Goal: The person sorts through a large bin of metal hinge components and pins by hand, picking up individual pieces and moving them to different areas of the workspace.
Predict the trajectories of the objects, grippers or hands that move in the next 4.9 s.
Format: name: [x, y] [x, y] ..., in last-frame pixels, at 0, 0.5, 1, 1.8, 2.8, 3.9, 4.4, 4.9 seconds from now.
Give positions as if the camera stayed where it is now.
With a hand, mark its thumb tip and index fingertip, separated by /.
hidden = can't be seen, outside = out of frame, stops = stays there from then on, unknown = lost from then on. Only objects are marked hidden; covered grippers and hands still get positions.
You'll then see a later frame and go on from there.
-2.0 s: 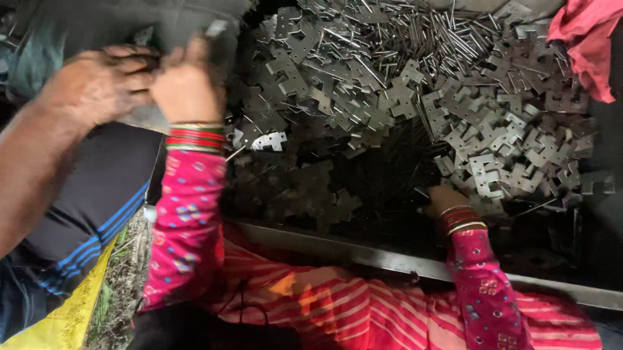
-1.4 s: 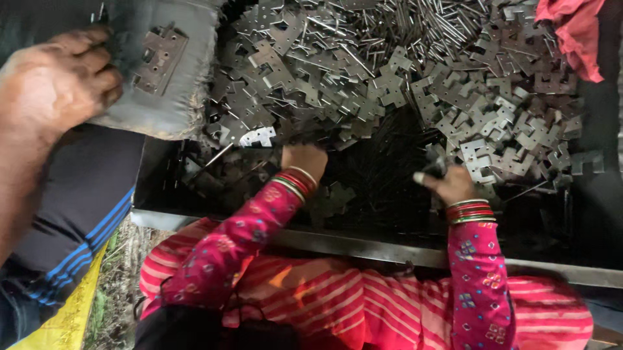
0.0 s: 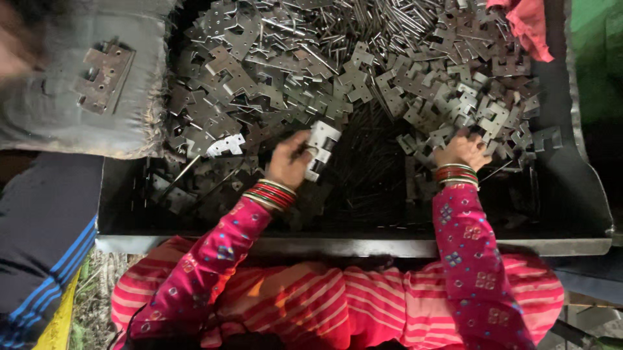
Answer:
steel hinge: [321, 151] [236, 69] [190, 71] [112, 73] hidden hidden hidden hidden
steel hinge: hidden hidden hidden [329, 144] [319, 151] [310, 142] [306, 140] [330, 161]
left hand: [315, 151]/[317, 131] [217, 100]/[222, 79] [174, 74]/[140, 48] [306, 139]/[312, 119] [308, 152]/[316, 138] [296, 147]/[295, 133] [304, 131]/[301, 126] [327, 173]/[317, 154]
right hand: [438, 147]/[464, 137] [477, 126]/[476, 121] [390, 149]/[391, 140] [435, 120]/[436, 118] [437, 142]/[465, 134] [345, 183]/[356, 176] [380, 154]/[382, 148] [350, 152]/[340, 152]

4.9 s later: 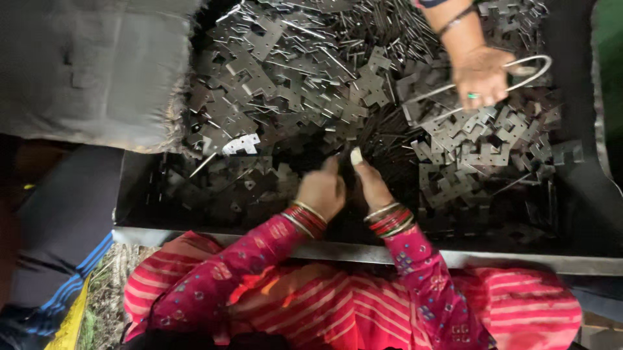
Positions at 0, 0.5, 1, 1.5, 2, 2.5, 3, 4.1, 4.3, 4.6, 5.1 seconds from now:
steel hinge: [344, 165] [97, 34] [107, 72] [107, 72] [107, 72] [107, 72] hidden hidden hidden hidden hidden
steel hinge: hidden hidden hidden hidden hidden [343, 174] [352, 169] [112, 60] hidden hidden hidden
steel hinge: hidden hidden hidden hidden hidden hidden hidden hidden hidden [311, 128] [358, 159]
left hand: [341, 177]/[332, 157] [103, 70]/[82, 36] [303, 152]/[302, 148] [327, 194]/[318, 182] [324, 180]/[319, 160] [335, 168]/[333, 149] [348, 179]/[345, 158] [329, 197]/[328, 190] [327, 186]/[325, 174] [304, 126]/[310, 118] [354, 176]/[343, 154]
right hand: [364, 157]/[354, 157] [339, 185]/[341, 177] [351, 156]/[351, 149] [483, 147]/[470, 134] [363, 213]/[372, 204] [469, 159]/[459, 157] [363, 181]/[359, 168] [485, 145]/[460, 142] [387, 157]/[388, 162] [353, 181]/[358, 178] [396, 163]/[384, 162]

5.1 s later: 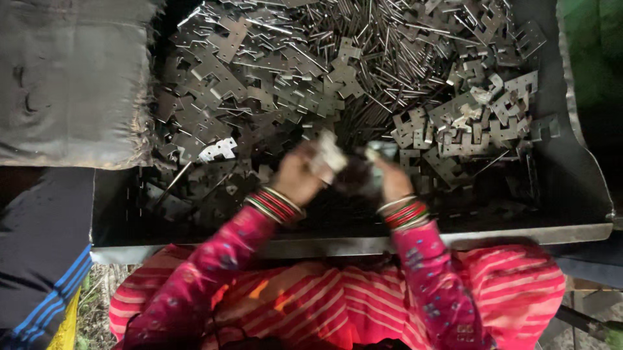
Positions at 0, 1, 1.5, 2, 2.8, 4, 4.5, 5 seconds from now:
steel hinge: [328, 156] [62, 78] [62, 78] [62, 78] hidden hidden hidden hidden
steel hinge: hidden hidden [320, 166] [278, 106] [50, 46] [45, 67] hidden hidden
notched steel hinge leaf: hidden [384, 153] [446, 149] hidden hidden hidden hidden hidden
left hand: [331, 171]/[319, 150] [291, 184]/[288, 172] [309, 171]/[307, 160] [273, 125]/[272, 104] [71, 92]/[53, 71] [282, 143]/[284, 117] [281, 143]/[287, 126] [298, 138]/[287, 125]
right hand: [374, 154]/[362, 153] [404, 151]/[399, 156] [445, 132]/[435, 127] [438, 129]/[445, 124] [402, 187]/[414, 180] [380, 148]/[373, 144] [345, 188]/[336, 179] [408, 137]/[397, 134]

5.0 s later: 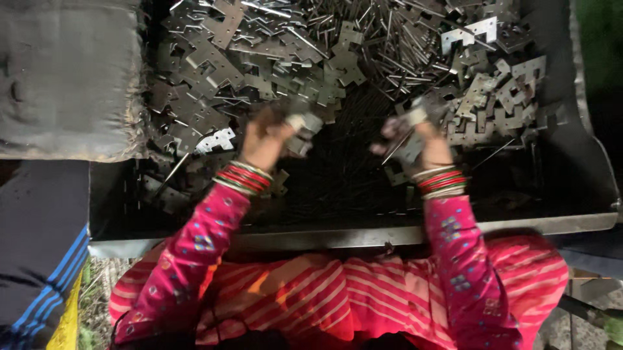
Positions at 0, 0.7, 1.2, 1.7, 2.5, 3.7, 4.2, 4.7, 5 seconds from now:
steel hinge: [302, 131] [40, 33] [58, 47] hidden hidden hidden hidden hidden hidden
steel hinge: hidden hidden hidden hidden [282, 141] hidden [11, 76] stops
left hand: [297, 126]/[286, 113] [41, 79]/[31, 61] [292, 179]/[294, 171] [289, 180]/[292, 177] [293, 139]/[290, 120] [43, 51]/outside [278, 174]/[275, 171] [290, 170]/[283, 156] [283, 132]/[295, 129]
right hand: [410, 126]/[400, 123] [397, 188]/[398, 165] [402, 183]/[400, 165] [428, 144]/[430, 136] [353, 130]/[359, 127] [427, 164]/[443, 146] [435, 157]/[442, 152] [404, 149]/[395, 139] [335, 171]/[337, 163]

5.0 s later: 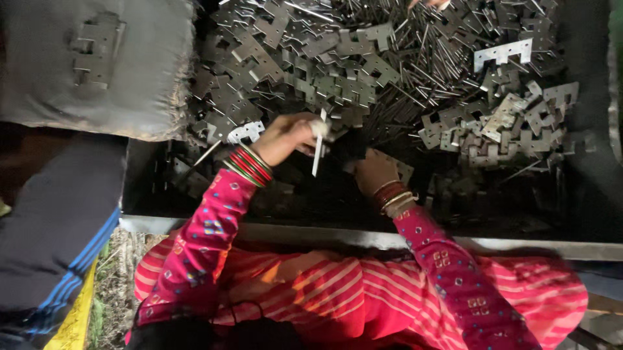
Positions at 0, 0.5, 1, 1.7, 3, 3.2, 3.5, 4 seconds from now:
steel hinge: [319, 141] [326, 137] [223, 42] [94, 49] stops
steel hinge: hidden hidden hidden hidden [327, 146] [341, 151] [337, 139] [155, 23]
left hand: [315, 130]/[325, 128] [334, 139]/[327, 129] [222, 88]/[212, 66] [289, 146]/[287, 143] [329, 139]/[325, 125] [344, 171]/[337, 149] [326, 155]/[325, 135] [142, 44]/[134, 34]
right hand: [356, 175]/[358, 167] [412, 152]/[404, 150] [370, 156]/[381, 147] [395, 155]/[389, 152] [403, 135]/[388, 134] [360, 153]/[352, 146] [417, 124]/[438, 123] [462, 116]/[466, 109]

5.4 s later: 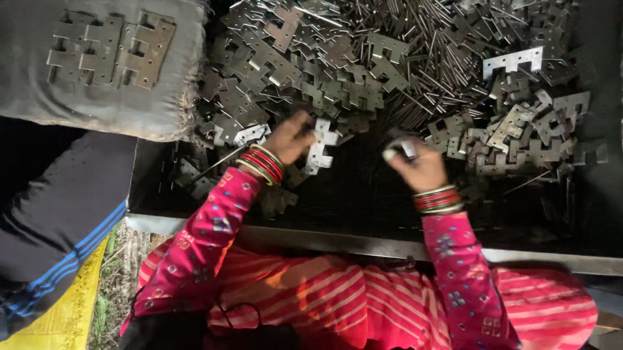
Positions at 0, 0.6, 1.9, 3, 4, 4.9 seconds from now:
steel hinge: [320, 146] [332, 133] [246, 45] [137, 54] stops
steel hinge: hidden hidden hidden hidden [347, 135] [92, 62]
left hand: [319, 134]/[312, 115] [298, 110]/[316, 116] [227, 82]/[225, 58] [310, 152]/[308, 145] [346, 153]/[341, 137] [156, 69]/[129, 38]
right hand: [392, 154]/[397, 144] [387, 168]/[383, 164] [460, 129]/[463, 126] [354, 160]/[364, 154] [388, 142]/[382, 146] [425, 151]/[442, 132]

